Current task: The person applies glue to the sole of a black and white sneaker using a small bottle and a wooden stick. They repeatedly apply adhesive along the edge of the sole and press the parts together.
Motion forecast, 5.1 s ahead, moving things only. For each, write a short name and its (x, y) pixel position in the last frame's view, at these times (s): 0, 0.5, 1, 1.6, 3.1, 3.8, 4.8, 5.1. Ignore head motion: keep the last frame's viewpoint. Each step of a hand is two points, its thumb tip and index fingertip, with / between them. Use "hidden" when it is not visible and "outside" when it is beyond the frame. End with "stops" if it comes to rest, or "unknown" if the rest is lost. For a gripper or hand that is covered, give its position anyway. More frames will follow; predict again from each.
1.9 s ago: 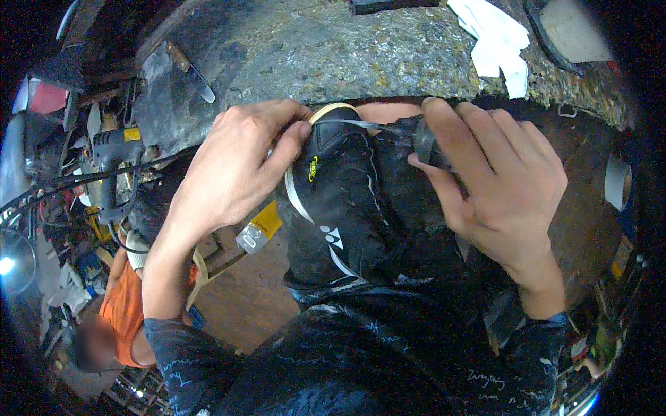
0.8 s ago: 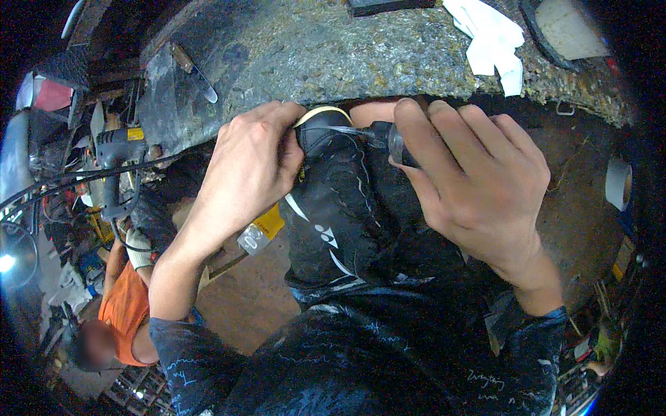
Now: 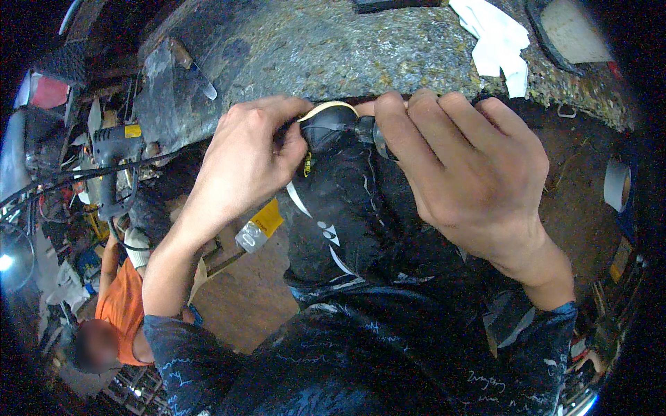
black and white sneaker: (333, 190) (333, 191) (333, 192) (337, 192) (333, 208) (335, 207) (323, 229) (322, 229)
small glue bottle with long nozzle: (385, 137) (383, 133) (379, 136) (405, 134) (443, 161) (439, 170) (435, 195) (438, 201)
left hand: (295, 126)/(304, 109) (289, 128)/(300, 114) (294, 129)/(303, 115) (300, 122)/(306, 112) (316, 132)/(324, 123) (316, 134)/(317, 129) (297, 154)/(303, 150) (298, 154)/(300, 152)
right hand: (411, 142)/(389, 104) (408, 137)/(393, 104) (404, 143)/(389, 108) (423, 153)/(400, 96) (454, 176)/(453, 121) (460, 172)/(451, 129) (463, 195)/(456, 156) (465, 199)/(460, 157)

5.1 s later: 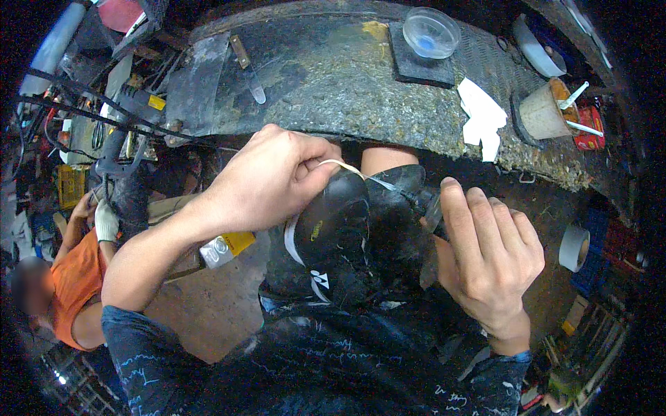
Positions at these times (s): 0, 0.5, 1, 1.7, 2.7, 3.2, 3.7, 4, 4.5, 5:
black and white sneaker: (331, 237) (331, 249) (304, 273) (312, 285) (282, 271) (308, 259) (373, 239) (377, 239) (375, 245) (367, 249)
small glue bottle with long nozzle: (436, 214) (446, 232) (417, 288) (410, 304) (337, 242) (366, 225) (450, 196) (449, 201) (446, 211) (488, 253)
left hand: (331, 168)/(327, 170) (319, 203)/(336, 183) (287, 255)/(303, 228) (293, 268)/(301, 250) (255, 269)/(279, 225) (273, 233)/(303, 211) (349, 193)/(358, 198) (378, 223)/(377, 191) (365, 215)/(372, 190) (358, 215)/(374, 194)
right hand: (454, 214)/(455, 184) (445, 239)/(465, 199) (426, 287)/(434, 252) (437, 294)/(434, 275) (318, 266)/(322, 221) (353, 242)/(355, 200) (450, 212)/(440, 173) (448, 216)/(441, 176) (428, 231)/(442, 181) (486, 257)/(504, 214)

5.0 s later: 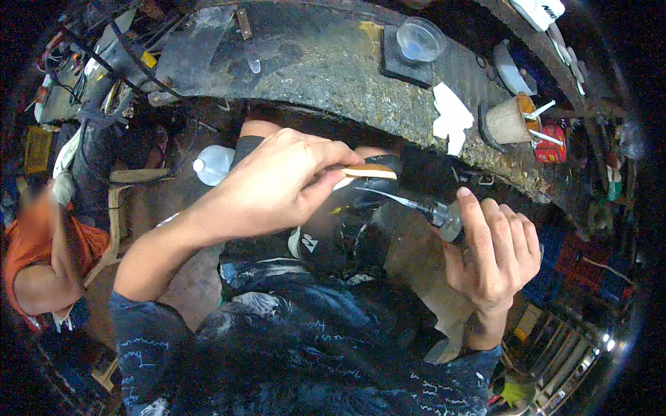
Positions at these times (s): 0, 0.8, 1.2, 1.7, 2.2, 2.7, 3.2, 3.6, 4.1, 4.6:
black and white sneaker: (341, 213) (341, 216) (341, 215) (338, 214) (339, 215) (344, 217) (350, 218) (350, 219) (364, 232) (298, 230)
small glue bottle with long nozzle: (453, 222) (429, 197) (426, 196) (431, 191) (415, 188) (425, 192) (458, 212) (461, 185) (461, 203) (325, 43)
left hand: (337, 180)/(352, 164) (341, 175)/(357, 162) (332, 174)/(352, 162) (321, 172)/(345, 163) (337, 171)/(361, 160) (352, 175)/(369, 165) (357, 183)/(376, 175) (369, 178)/(383, 174) (390, 188)/(406, 194) (312, 220)/(332, 168)
right hand: (451, 227)/(468, 188) (449, 198)/(438, 163) (450, 196)/(439, 162) (456, 193)/(443, 156) (440, 195)/(424, 155) (448, 196)/(435, 159) (470, 215)/(468, 178) (440, 189)/(454, 160) (458, 210)/(451, 183) (308, 57)/(331, 32)

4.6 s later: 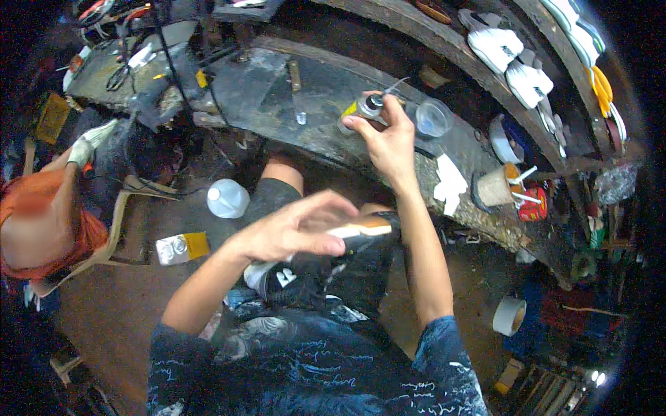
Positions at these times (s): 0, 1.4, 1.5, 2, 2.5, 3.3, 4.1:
black and white sneaker: (323, 262) (293, 265) (298, 266) (305, 265) (310, 270) (312, 274) (313, 277)
knife with wooden handle: (298, 92) (391, 243) (396, 251) (377, 277) (386, 261) (379, 267) (379, 273)
left hand: (340, 253)/(353, 215) (317, 285)/(319, 245) (319, 286)/(321, 246) (323, 289)/(324, 247) (326, 298)/(327, 252) (328, 300)/(336, 254) (330, 301)/(336, 258)
right hand: (346, 121)/(367, 103) (369, 248)/(375, 240) (372, 256)/(378, 250) (348, 272)/(355, 262) (356, 268)/(364, 262) (345, 274)/(358, 264) (343, 275)/(357, 269)

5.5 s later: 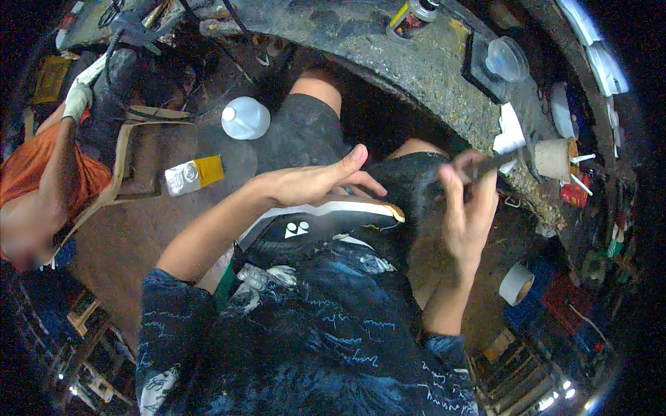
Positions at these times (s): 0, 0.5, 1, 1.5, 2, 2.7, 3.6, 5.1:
black and white sneaker: (317, 223) (315, 224) (328, 215) (374, 182) (350, 178) (342, 175) (360, 197) (381, 199)
small glue bottle with long nozzle: (412, 18) (412, 18) (412, 18) (412, 18) (412, 18) (412, 18) (409, 21) (501, 226)
knife with wooden handle: (489, 164) (457, 31) (434, 47) stops
left hand: (361, 145)/(379, 195) (335, 132)/(366, 172) (274, 111)/(274, 94) (271, 165)/(265, 138) (252, 100)/(282, 114) (350, 127)/(359, 123) (361, 154)/(381, 137) (385, 171)/(405, 153)
right hand: (446, 167)/(459, 156) (429, 66)/(456, 48) (367, 227)/(379, 196) (368, 194)/(408, 151) (321, 203)/(365, 136) (335, 200)/(373, 128) (382, 20)/(426, 7) (532, 223)/(528, 196)

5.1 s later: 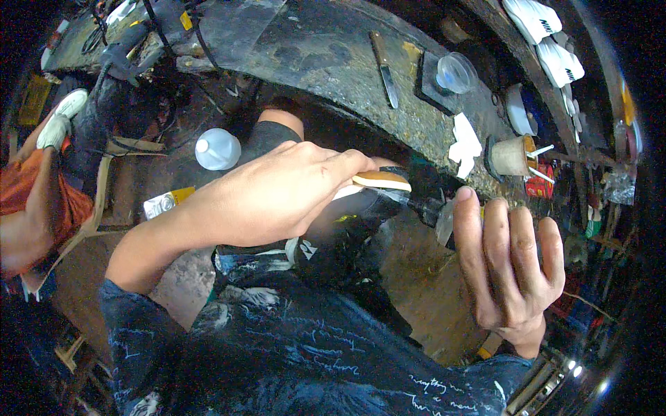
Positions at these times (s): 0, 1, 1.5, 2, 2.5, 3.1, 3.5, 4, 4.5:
black and white sneaker: (343, 213) (343, 220) (345, 213) (353, 213) (356, 213) (369, 222) (378, 226) (380, 230) (383, 229)
small glue bottle with long nozzle: (450, 222) (435, 220) (440, 189) (417, 188) (422, 198) (458, 228) (463, 239) stops
left hand: (344, 189)/(362, 171) (337, 189)/(369, 180) (347, 166)/(368, 156) (345, 189)/(366, 168) (331, 201)/(367, 178) (343, 212)/(370, 195) (354, 222)/(379, 203) (357, 223)/(382, 203) (354, 225)/(387, 205)
right hand: (479, 214)/(470, 192) (469, 209)/(451, 188) (429, 190)/(441, 164) (403, 189)/(410, 166) (402, 208)/(415, 178) (453, 237)/(464, 203) (480, 233)/(469, 216) (468, 244)/(461, 216) (463, 243)/(456, 216)

